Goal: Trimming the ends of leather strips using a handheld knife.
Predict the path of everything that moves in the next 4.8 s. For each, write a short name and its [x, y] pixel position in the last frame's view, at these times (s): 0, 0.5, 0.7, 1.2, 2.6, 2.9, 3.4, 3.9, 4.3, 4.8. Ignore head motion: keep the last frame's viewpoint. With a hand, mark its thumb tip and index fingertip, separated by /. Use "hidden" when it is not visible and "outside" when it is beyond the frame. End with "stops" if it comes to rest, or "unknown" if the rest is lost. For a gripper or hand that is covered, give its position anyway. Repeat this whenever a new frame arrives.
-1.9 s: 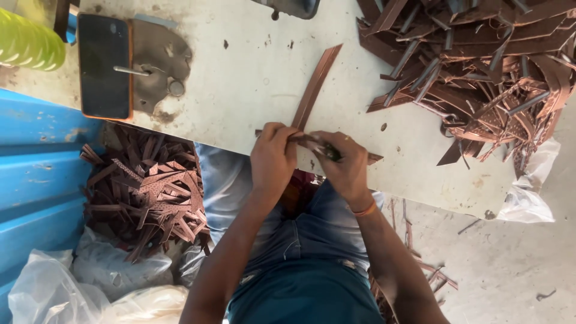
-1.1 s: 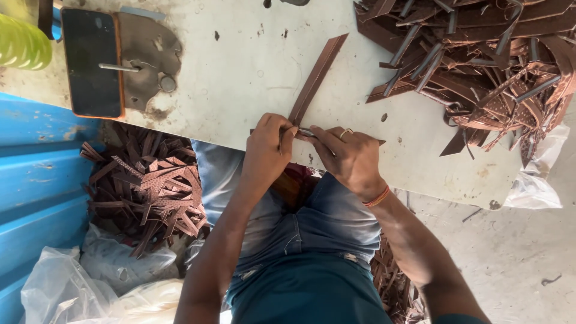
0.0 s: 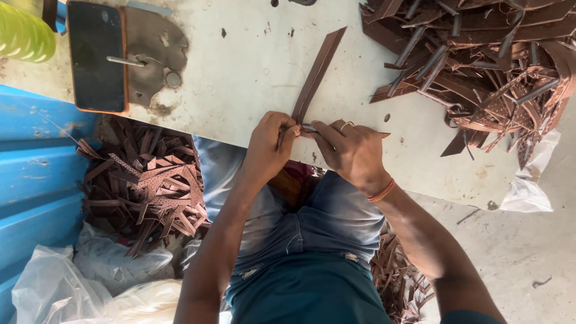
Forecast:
brown V-shaped leather strap: [309, 92] [304, 91] [308, 94] [301, 94] [311, 98] stops
left hand: [297, 128]/[294, 128] [298, 129]/[293, 126] [296, 129]/[291, 128] [288, 128]/[283, 129] [293, 135]/[287, 130] [288, 133]/[283, 131] [289, 132]/[284, 131] [287, 133]/[283, 131] stops

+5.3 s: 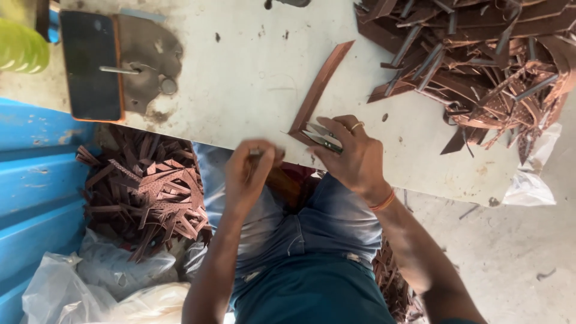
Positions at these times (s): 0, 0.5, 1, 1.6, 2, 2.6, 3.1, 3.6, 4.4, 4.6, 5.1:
small metal thread snips: [324, 138] [230, 225] [394, 134] [516, 152] [515, 130] [345, 194] [349, 147] [328, 162] [347, 151] [360, 151] [334, 142]
brown V-shaped leather strap: [311, 103] [161, 217] hidden hidden hidden hidden hidden hidden hidden hidden hidden
brown V-shaped leather strap: hidden hidden hidden hidden [533, 110] [308, 143] [313, 113] [315, 106] [338, 110] stops
left hand: [267, 152]/[266, 145] [298, 181]/[292, 177] [311, 176]/[304, 166] [314, 176]/[310, 165] [315, 179]/[315, 167] [318, 154]/[323, 147] [310, 149]/[307, 144] [314, 158]/[314, 132] [310, 142]/[308, 141] stops
right hand: [309, 148]/[323, 119] [232, 221]/[219, 194] [384, 124]/[386, 115] [501, 139]/[513, 136] [507, 122]/[514, 126] [333, 188]/[336, 180] [327, 144]/[332, 137] [318, 160]/[318, 149] [335, 148]/[342, 136] [340, 150]/[352, 128] [340, 148]/[339, 137]

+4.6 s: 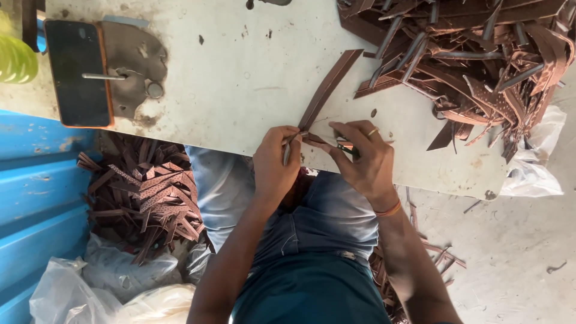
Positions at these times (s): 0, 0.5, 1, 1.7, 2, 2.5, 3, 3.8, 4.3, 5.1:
small metal thread snips: [343, 145] [317, 138] [316, 137] [315, 137] [314, 137] [334, 140] [336, 139] [314, 135] stops
brown V-shaped leather strap: [318, 103] [318, 103] [316, 102] [320, 102] [322, 106] [317, 103] [322, 104] [314, 103] [311, 98] [307, 96]
right hand: [323, 145]/[333, 122] [324, 143]/[322, 132] [324, 139]/[321, 133] [334, 134]/[319, 130] [332, 134]/[320, 133] [323, 144]/[331, 122] [321, 143]/[332, 120] [319, 135]/[316, 127] [315, 140]/[317, 130] [314, 135]/[314, 127]

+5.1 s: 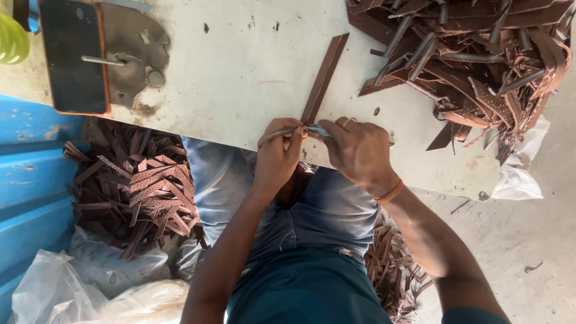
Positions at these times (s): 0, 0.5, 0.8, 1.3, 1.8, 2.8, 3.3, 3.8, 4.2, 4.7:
left hand: [299, 129]/[299, 126] [296, 134]/[294, 128] [296, 134]/[294, 128] [296, 136]/[296, 129] [294, 136]/[296, 135] [291, 135]/[294, 132] [290, 136]/[293, 132] [290, 135]/[294, 134] [290, 136]/[293, 133] [285, 135]/[289, 132]
right hand: [324, 133]/[323, 124] [326, 135]/[323, 126] [319, 136]/[318, 128] [322, 137]/[321, 128] [320, 138]/[318, 131] [317, 135]/[317, 129] [315, 140]/[317, 129] [316, 138]/[318, 130] stops

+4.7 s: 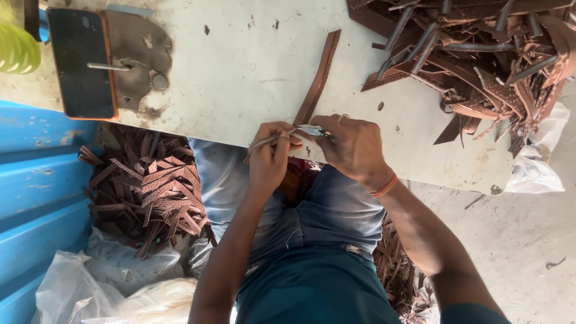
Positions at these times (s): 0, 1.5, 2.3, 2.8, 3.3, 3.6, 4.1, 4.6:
small metal thread snips: [314, 131] [314, 150] [216, 224] [532, 143] [498, 187] [374, 172] [360, 153] [329, 130]
brown V-shaped leather strap: [315, 93] [312, 111] [196, 161] hidden hidden hidden hidden hidden
brown V-shaped leather strap: hidden hidden hidden [553, 104] [537, 144] [334, 158] [298, 111] [294, 98]
left hand: [286, 133]/[290, 130] [270, 143]/[275, 141] [274, 171]/[279, 164] [303, 165]/[300, 163] [314, 171]/[315, 166] [339, 185]/[342, 167] [292, 123]/[278, 104] [308, 137]/[294, 125]
right hand: [312, 134]/[315, 125] [316, 153]/[318, 136] [245, 220]/[232, 199] [524, 130]/[539, 126] [493, 160]/[491, 158] [347, 165]/[350, 156] [346, 144]/[350, 134] [331, 122]/[324, 114]

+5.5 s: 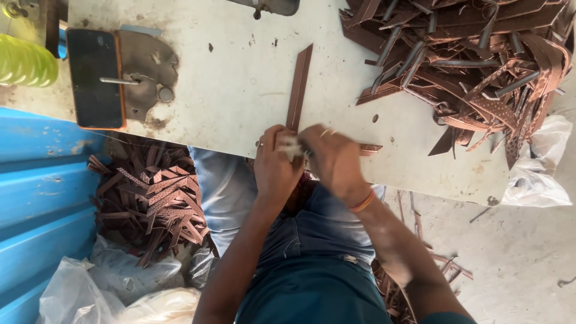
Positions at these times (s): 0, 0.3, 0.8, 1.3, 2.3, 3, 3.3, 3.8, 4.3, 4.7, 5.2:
small metal thread snips: [298, 148] [341, 145] [332, 144] [309, 144] [312, 143] [308, 143] [307, 140] [306, 140] [309, 140] [305, 141] [304, 143]
left hand: [302, 154]/[291, 140] [296, 140]/[293, 141] [295, 140]/[293, 138] [295, 139]/[294, 137] [295, 141]/[291, 141] [293, 142]/[291, 141] [294, 143]/[291, 143] [295, 144]/[291, 145] [289, 142]/[288, 141] stops
right hand: [302, 142]/[306, 138] [321, 142]/[328, 131] [315, 148]/[324, 130] [314, 150]/[314, 141] [313, 149]/[316, 140] [317, 144]/[316, 140] [314, 144]/[314, 135] [312, 143]/[310, 134] [314, 143]/[315, 136] [315, 144]/[313, 138] [312, 146]/[310, 140]

